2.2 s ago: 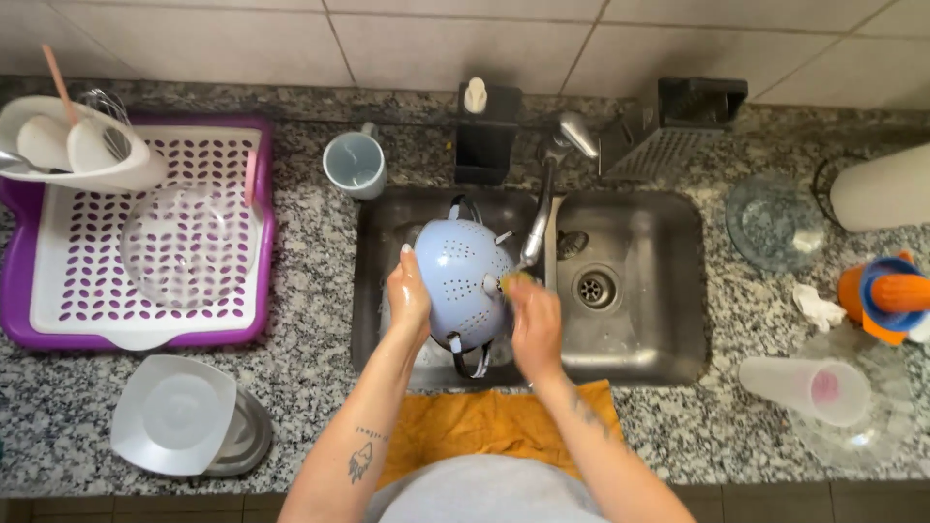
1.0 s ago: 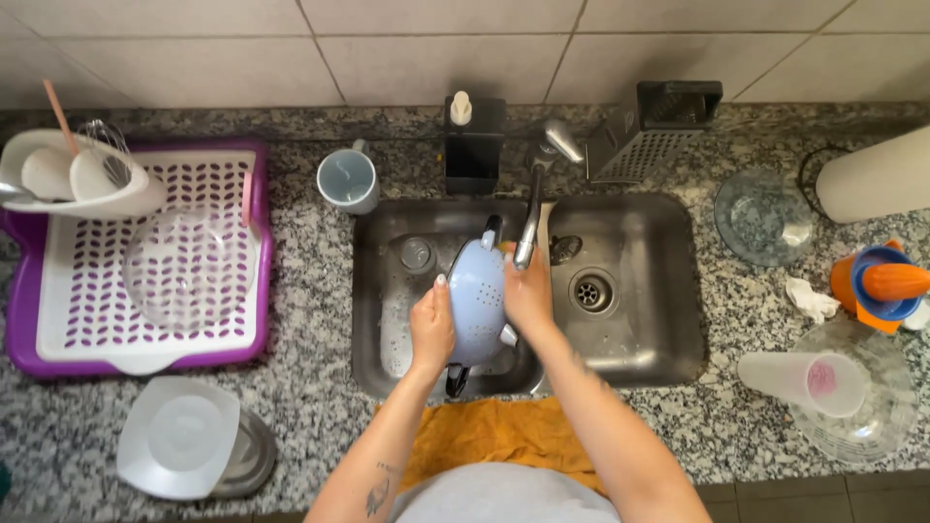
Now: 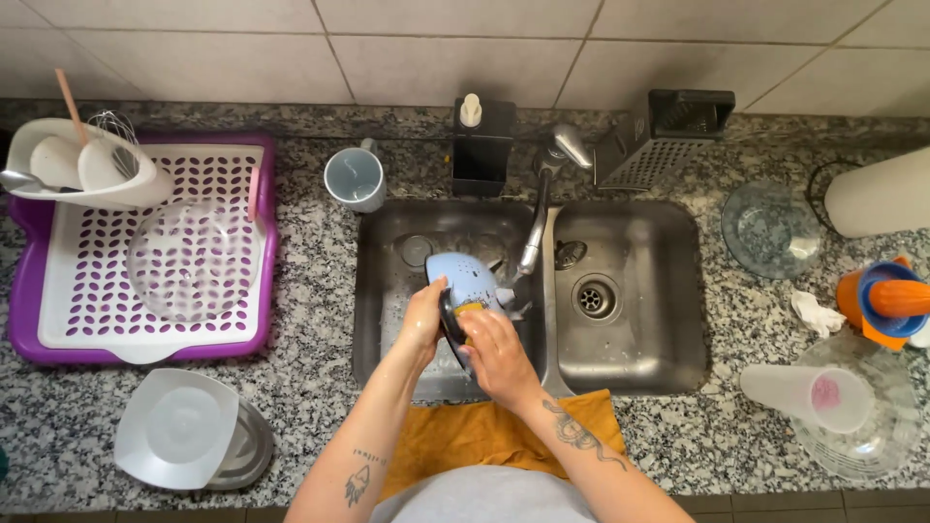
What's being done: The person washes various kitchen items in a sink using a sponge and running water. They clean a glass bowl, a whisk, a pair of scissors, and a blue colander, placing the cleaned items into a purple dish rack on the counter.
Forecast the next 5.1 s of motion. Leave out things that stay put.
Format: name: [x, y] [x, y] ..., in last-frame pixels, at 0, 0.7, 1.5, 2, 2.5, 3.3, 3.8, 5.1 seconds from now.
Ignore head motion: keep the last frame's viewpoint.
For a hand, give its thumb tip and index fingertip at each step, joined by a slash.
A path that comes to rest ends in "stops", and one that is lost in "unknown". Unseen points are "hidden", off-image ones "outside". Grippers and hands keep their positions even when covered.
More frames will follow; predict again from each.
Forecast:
light blue colander: [464, 302] [495, 317] [463, 314] [476, 311] [448, 312] [454, 302] [433, 286] [480, 302]
yellow sponge: [469, 311] [490, 242] [478, 269] hidden hidden [506, 312] [486, 345] [499, 353]
left hand: [446, 279]/[453, 290] [458, 295]/[471, 322] [434, 282]/[449, 309] [449, 286]/[464, 312] [399, 278]/[422, 304] [401, 270]/[425, 291] [373, 254]/[400, 273] [459, 278]/[461, 311]
right hand: [458, 344]/[461, 319] [490, 243]/[483, 240] [485, 288]/[476, 264] [467, 288]/[453, 264] [504, 291]/[498, 272] [507, 321]/[501, 307] [491, 349]/[486, 342] [476, 251]/[484, 235]

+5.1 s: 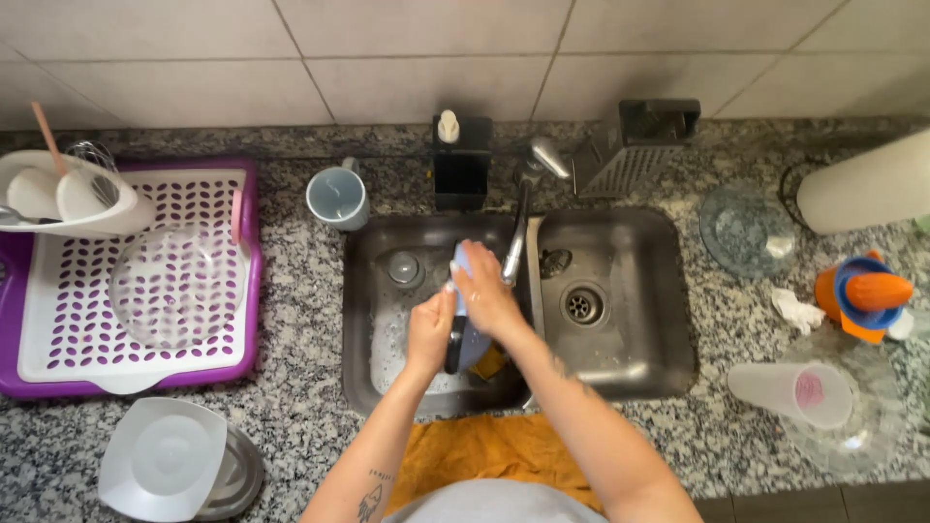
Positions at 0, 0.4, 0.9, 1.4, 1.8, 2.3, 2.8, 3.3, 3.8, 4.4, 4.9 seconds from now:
light blue colander: [469, 312] [486, 308] [458, 296] [456, 315] [469, 312] [478, 306] [466, 302] [479, 305] [440, 310] [421, 296] [401, 312]
yellow sponge: [490, 363] [490, 363] [490, 363] [490, 363] [490, 363] [490, 363] [490, 363] [490, 363] [490, 363] [490, 363] [470, 315]
left hand: [448, 290]/[451, 322] [462, 283]/[466, 312] [404, 276]/[432, 277] [383, 323]/[406, 324] [433, 278]/[441, 298] [465, 279]/[463, 306] [444, 290]/[454, 315] [442, 295]/[450, 323] [376, 289]/[404, 302] [369, 289]/[397, 299] [337, 300]/[370, 318]
right hand: [464, 262]/[471, 246] [481, 252]/[476, 249] [514, 317]/[500, 317] [513, 264]/[506, 275] [491, 251]/[497, 264] [490, 258]/[496, 264] [483, 251]/[486, 260] [506, 223]/[490, 244] [486, 269]/[484, 266] [481, 312]/[481, 301] [473, 317]/[478, 306]

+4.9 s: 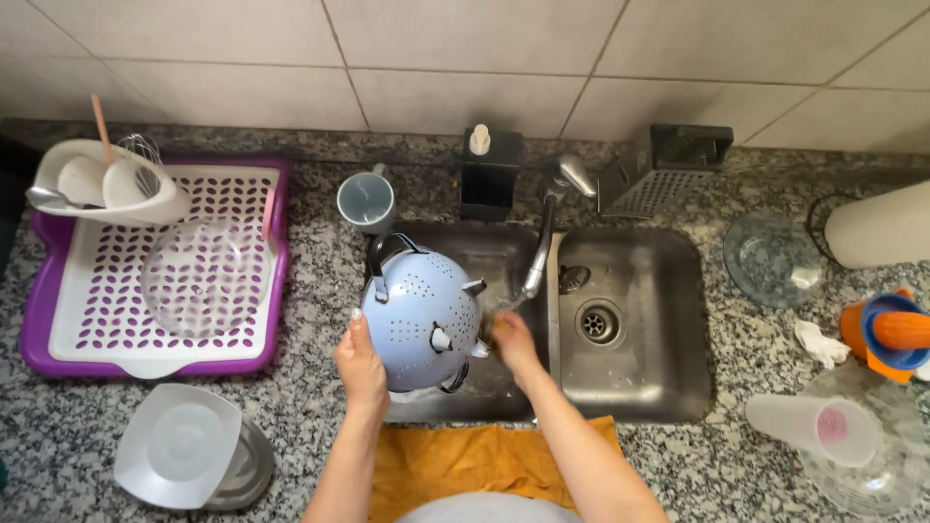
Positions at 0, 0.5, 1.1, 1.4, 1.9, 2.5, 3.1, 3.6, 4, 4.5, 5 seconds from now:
light blue colander: [421, 320] [443, 320] [460, 326] [462, 334] [450, 322] [440, 316] [465, 316] [478, 322] [473, 312] [515, 317] [511, 343]
yellow sponge: [491, 327] [505, 290] [479, 286] [463, 286] [502, 301] [487, 298] [499, 313] [509, 325] [516, 334] hidden hidden
left hand: [359, 304]/[390, 324] [387, 306]/[417, 321] [407, 303]/[431, 325] [410, 305]/[432, 324] [392, 294]/[421, 307] [391, 296]/[414, 298] [409, 291]/[440, 311] [438, 299]/[451, 328] [471, 293]/[466, 314] [514, 405]/[542, 358] [447, 393]/[453, 327]
right hand: [487, 330]/[492, 319] [495, 306]/[500, 289] [480, 289]/[480, 284] [467, 282]/[463, 277] [504, 311]/[504, 300] [493, 307]/[489, 299] [507, 281]/[501, 291] [507, 258]/[504, 258] [513, 319]/[521, 320] [556, 334]/[573, 302] [561, 377]/[559, 367]

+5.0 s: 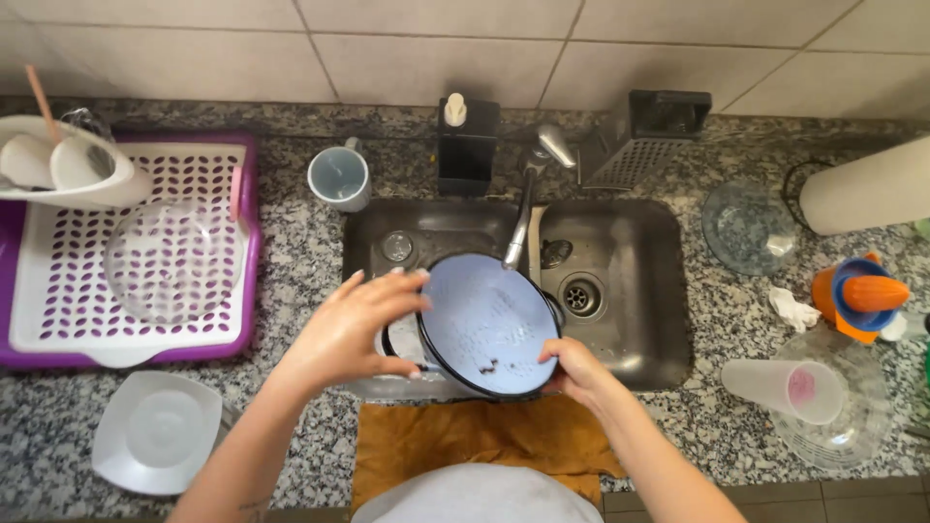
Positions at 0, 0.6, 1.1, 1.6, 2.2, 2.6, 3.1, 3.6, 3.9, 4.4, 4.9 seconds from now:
light blue colander: [488, 324] [502, 309] [421, 310] [141, 277] [181, 255] [140, 270] stops
yellow sponge: hidden hidden hidden [453, 343] [453, 343] [453, 343] [453, 343] [450, 341] [477, 297] [466, 303] [479, 334]
small clear glass plate: [751, 227] [751, 227] [751, 227] [751, 227] [751, 227] [737, 236] [526, 293] [408, 279] [392, 296] [437, 302] [426, 294]
left hand: [418, 378]/[423, 311] [438, 348]/[417, 340] [415, 393]/[397, 410] [208, 311]/[213, 316] [240, 293]/[223, 278] [301, 310]/[289, 289] [492, 289]/[475, 264] [356, 267]/[367, 254] [347, 284]/[357, 268] [391, 274]/[409, 267] [375, 270]/[392, 263]
right hand: [537, 356]/[536, 345] [547, 332]/[555, 308] [440, 348]/[438, 343] [478, 358]/[473, 352] [547, 332]/[541, 328] [741, 269]/[735, 282] [573, 319]/[574, 308] [454, 353]/[448, 320] [470, 298]/[481, 292] [457, 292]/[464, 294] [474, 301]/[476, 303]

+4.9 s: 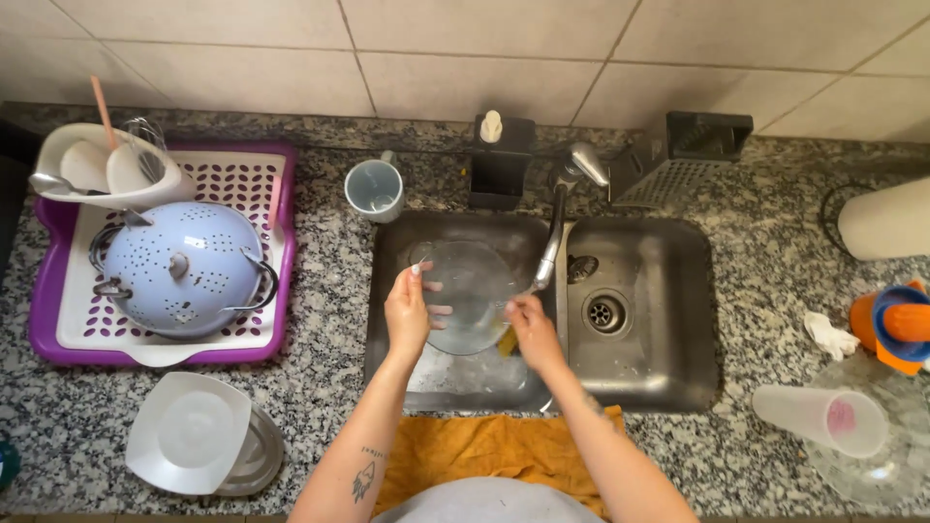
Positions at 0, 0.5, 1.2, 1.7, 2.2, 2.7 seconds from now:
light blue colander: [185, 269] [185, 269] [185, 269] [185, 269] [185, 269] [129, 242]
yellow sponge: [509, 340] [474, 337] stops
small clear glass plate: [465, 298] [511, 323] [459, 305] [510, 312] [484, 338] [289, 317]
left hand: [413, 272]/[429, 266] [466, 303]/[475, 294] [433, 310]/[431, 294] [459, 308]/[467, 314] [306, 303]/[301, 276] [174, 279]/[160, 273]
right hand: [506, 307]/[507, 309] [557, 318]/[538, 304] [508, 267]/[503, 272] [569, 303]/[564, 297] [538, 337]/[532, 330] [356, 312]/[355, 302]

